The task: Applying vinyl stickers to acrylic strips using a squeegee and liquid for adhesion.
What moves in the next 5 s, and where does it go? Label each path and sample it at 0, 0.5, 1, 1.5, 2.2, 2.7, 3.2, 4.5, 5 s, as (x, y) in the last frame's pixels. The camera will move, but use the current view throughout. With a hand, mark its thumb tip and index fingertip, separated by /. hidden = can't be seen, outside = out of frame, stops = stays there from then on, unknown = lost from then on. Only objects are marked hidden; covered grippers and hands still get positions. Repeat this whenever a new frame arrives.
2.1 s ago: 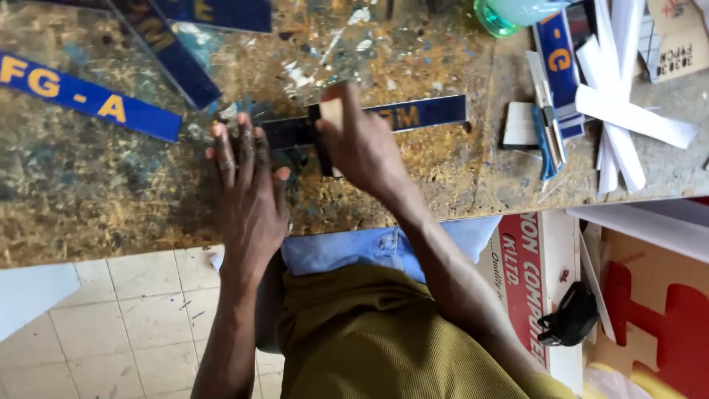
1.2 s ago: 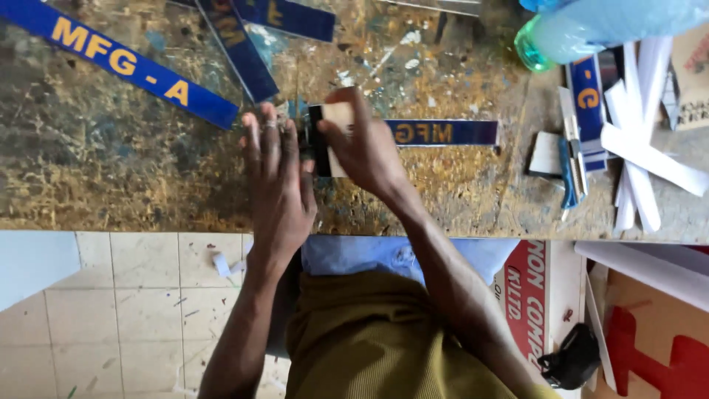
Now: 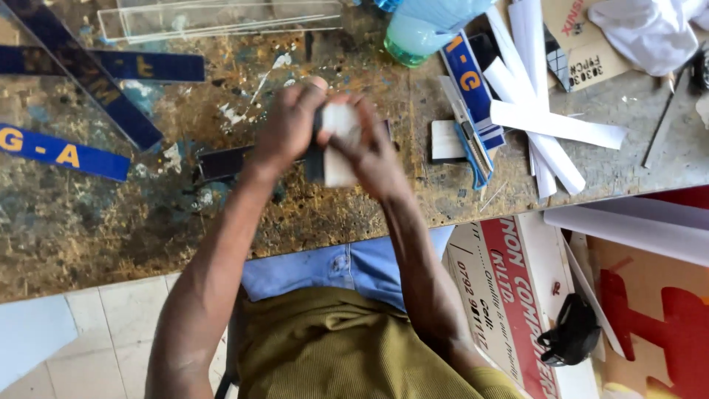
white squeegee with black edge: (335, 145) (384, 153) (366, 143) (335, 152) (367, 143) (400, 146) (376, 115) (399, 135) (306, 152)
left hand: (323, 81)/(325, 110) (310, 84)/(317, 113) (313, 188)/(291, 144) (274, 202)/(236, 160) (333, 193)/(314, 150) (372, 177)/(372, 189) (368, 143)/(381, 150) (245, 189)/(233, 160) (243, 196)/(219, 165)
right hand: (319, 135)/(331, 104) (376, 142)/(383, 118) (346, 151)/(372, 99) (317, 155)/(330, 121) (355, 132)/(370, 110) (391, 132)/(410, 106) (364, 88)/(372, 64) (390, 120)/(401, 92) (280, 156)/(310, 136)

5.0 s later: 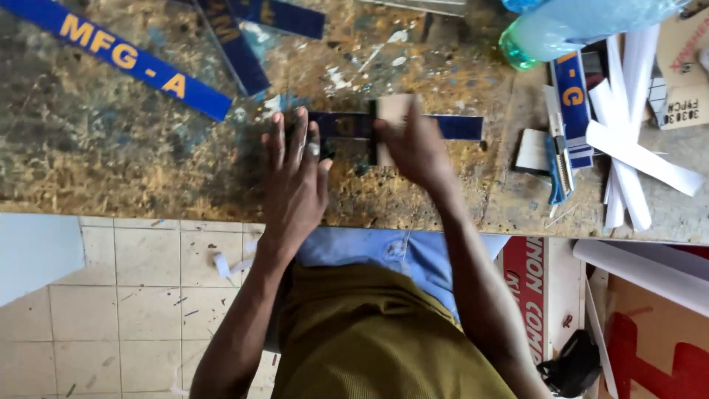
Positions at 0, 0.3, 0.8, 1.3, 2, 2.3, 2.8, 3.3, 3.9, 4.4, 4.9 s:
white squeegee with black edge: (393, 130) (394, 132) (365, 124) (329, 134) (506, 139) (366, 95) (484, 125) (541, 159) (492, 134) (503, 161) (425, 130)
blue acrylic strip lettered MFG - D: (374, 126) (370, 127) (387, 127) (391, 127) (404, 119) (404, 122) (383, 119) (390, 119) (410, 125) (410, 125) (392, 123)
left hand: (330, 160)/(314, 123) (325, 161)/(310, 124) (266, 176)/(255, 115) (306, 139)/(294, 95) (348, 61)/(344, 23) (359, 65)/(349, 37) (360, 64)/(366, 35) (348, 60)/(353, 27) (466, 164)/(458, 170) (405, 65)/(411, 52) (305, 126)/(319, 106)
right hand: (370, 128)/(398, 115) (361, 122)/(390, 114) (344, 120)/(365, 108) (311, 131)/(329, 91) (496, 127)/(523, 104) (370, 94)/(375, 63) (474, 119)/(501, 95) (545, 146)/(556, 132) (511, 116)/(513, 98) (505, 145)/(509, 127) (411, 121)/(430, 97)

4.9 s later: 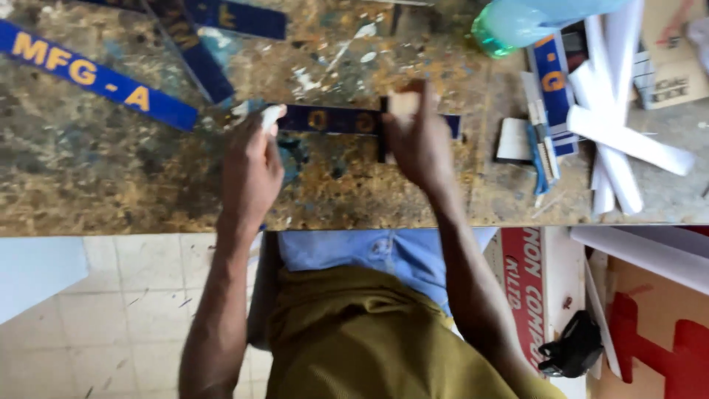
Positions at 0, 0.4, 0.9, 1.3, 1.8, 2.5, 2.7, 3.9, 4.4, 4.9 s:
white squeegee with black edge: (401, 126) (369, 128) (287, 121) (310, 127) (293, 126) (446, 129) (457, 128) (434, 128) (444, 141) (321, 117)
blue acrylic strip lettered MFG - D: (363, 122) (363, 122) (363, 122) (363, 122) (363, 122) (421, 120) (427, 117) (412, 119) (408, 121) (405, 120)
left hand: (274, 131)/(287, 109) (254, 147)/(264, 120) (241, 139)/(221, 95) (233, 146)/(214, 113) (255, 107)/(241, 73) (298, 57)/(285, 21) (318, 57)/(311, 22) (321, 146)/(336, 112) (314, 145)/(318, 117) (305, 145)/(311, 109)
right hand: (386, 118)/(404, 92) (351, 123)/(369, 91) (282, 113)/(284, 85) (306, 115)/(305, 99) (288, 118)/(296, 93) (441, 113)/(452, 97) (454, 111)/(465, 99) (422, 118)/(440, 96) (421, 126)/(446, 103) (307, 109)/(316, 81)

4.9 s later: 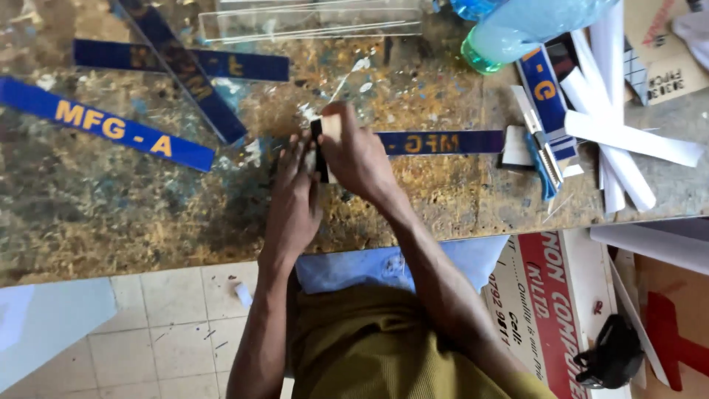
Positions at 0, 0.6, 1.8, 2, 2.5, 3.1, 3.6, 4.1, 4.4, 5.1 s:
white squeegee with black edge: (329, 147) (402, 146) (452, 180) (456, 170) (451, 169) (476, 152) (429, 142) (400, 144) (419, 155) (373, 141)
left hand: (317, 175)/(319, 142) (388, 171)/(390, 199) (321, 70)/(309, 25) (342, 104)/(311, 58) (348, 112)/(323, 151) (378, 176)/(377, 126) (377, 187)/(346, 140) (358, 180)/(325, 133) (343, 175)/(324, 141) (325, 174)/(326, 160)
right hand: (316, 141)/(322, 116) (393, 125)/(396, 106) (457, 167)/(454, 152) (460, 158)/(463, 138) (450, 167)/(461, 135) (469, 154)/(488, 117) (414, 122)/(429, 105) (384, 128)/(400, 107) (402, 141)/(419, 119) (362, 126)/(375, 98)

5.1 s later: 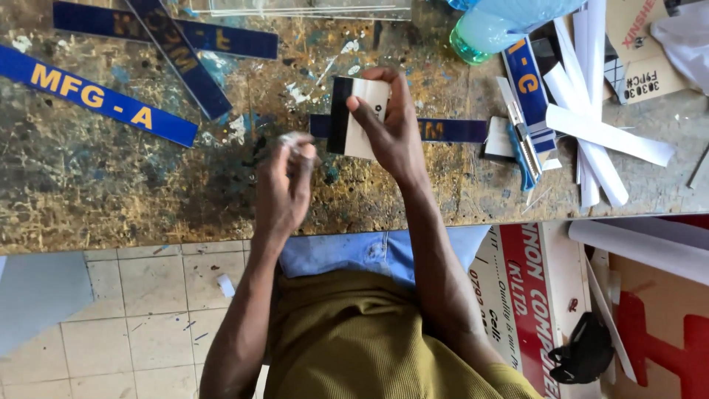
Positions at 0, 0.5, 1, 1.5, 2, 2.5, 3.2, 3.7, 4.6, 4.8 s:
white squeegee with black edge: (359, 117) (430, 135) (504, 141) (512, 157) (495, 158) (436, 141) (323, 123) (392, 130) (359, 142) (355, 138)
blue acrylic strip lettered MFG - D: (399, 129) (406, 126) (420, 128) (412, 126) (395, 124) (383, 126) (379, 128) (369, 129) (379, 128) (376, 127)
left hand: (311, 149)/(312, 137) (378, 163)/(369, 122) (374, 168)/(359, 122) (377, 169)/(367, 127) (372, 174)/(363, 132) (344, 173)/(317, 127) (327, 172)/(300, 130) (311, 165)/(283, 124) (324, 167)/(329, 134) (326, 169)/(325, 131)
right hand: (348, 100)/(362, 74) (419, 124)/(438, 96) (503, 130)/(518, 116) (522, 128)/(516, 130) (500, 130)/(495, 135) (433, 124)/(448, 107) (309, 111)/(317, 92) (379, 117)/(392, 95) (341, 132)/(359, 108) (340, 135)/(362, 108)

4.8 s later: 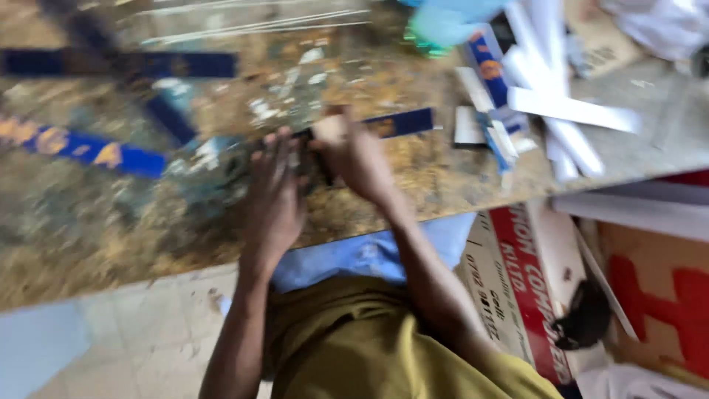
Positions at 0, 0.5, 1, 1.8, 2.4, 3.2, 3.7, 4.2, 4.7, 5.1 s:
white squeegee with black edge: (328, 146) (412, 131) (332, 140) (402, 128) (419, 130) (452, 132) (432, 143) (418, 143) (489, 135) (466, 137)
left hand: (304, 181)/(296, 144) (317, 179)/(296, 142) (329, 181)/(300, 141) (329, 182)/(301, 143) (384, 162)/(377, 121) (386, 152)/(386, 124) (411, 170)/(415, 180) (392, 152)/(396, 173) (378, 153)/(384, 143) (390, 164)/(386, 122)
right hand: (312, 146)/(331, 116) (394, 122)/(411, 100) (326, 139)/(335, 115) (388, 127)/(400, 110) (406, 121)/(418, 101) (453, 113)/(458, 106) (433, 122)/(436, 104) (424, 148)/(423, 128) (499, 134)/(492, 130) (467, 135)/(469, 124)

